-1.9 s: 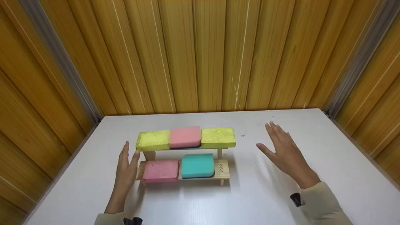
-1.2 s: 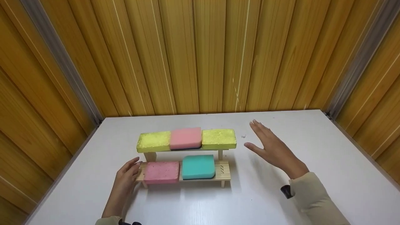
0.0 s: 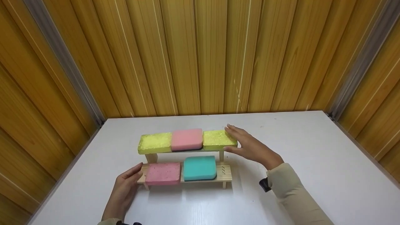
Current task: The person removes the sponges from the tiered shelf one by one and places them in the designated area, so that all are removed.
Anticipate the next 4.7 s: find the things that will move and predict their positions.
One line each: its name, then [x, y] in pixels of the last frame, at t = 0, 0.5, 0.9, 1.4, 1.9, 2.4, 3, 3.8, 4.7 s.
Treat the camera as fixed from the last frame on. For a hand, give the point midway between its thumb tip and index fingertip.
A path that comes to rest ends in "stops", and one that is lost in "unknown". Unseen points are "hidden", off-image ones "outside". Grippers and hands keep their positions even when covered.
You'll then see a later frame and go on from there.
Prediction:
yellow sponge: [220, 140] [220, 140] [220, 140] [220, 140] [221, 140] [225, 140] [235, 140] [244, 138] [250, 143]
right hand: [228, 140] [227, 141] [227, 142] [227, 142] [227, 143] [232, 142] [241, 143] [251, 142] [256, 146]

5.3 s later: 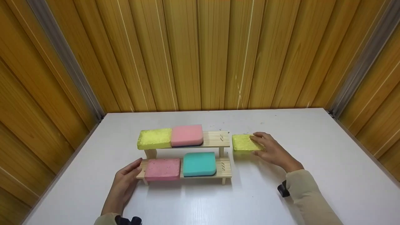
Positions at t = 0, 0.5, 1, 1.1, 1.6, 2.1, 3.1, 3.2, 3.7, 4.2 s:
yellow sponge: [249, 143] [247, 147] [246, 149] [246, 149] stops

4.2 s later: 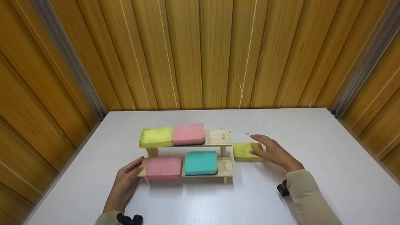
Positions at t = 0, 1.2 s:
right hand: [254, 146] [244, 135]

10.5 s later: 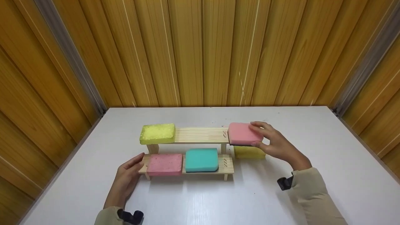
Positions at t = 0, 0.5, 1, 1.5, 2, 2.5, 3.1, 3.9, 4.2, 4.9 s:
pink sponge with dark scouring pad: [246, 134] [252, 134] [259, 135] [265, 137] [269, 139] [273, 141] [277, 142] [281, 144] [281, 145] [281, 148]
right hand: [254, 137] [261, 138] [268, 138] [273, 140] [276, 142] [281, 144] [285, 145] [288, 146] stops

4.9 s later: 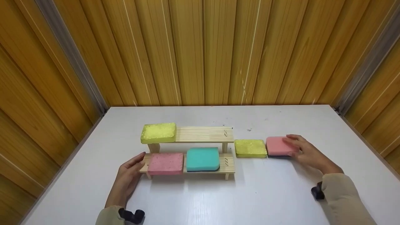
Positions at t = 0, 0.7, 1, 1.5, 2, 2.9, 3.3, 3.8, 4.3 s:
right hand: [290, 148] [291, 150] [290, 150] [289, 151] [287, 151] [284, 145] [280, 141] [274, 140] [265, 139]

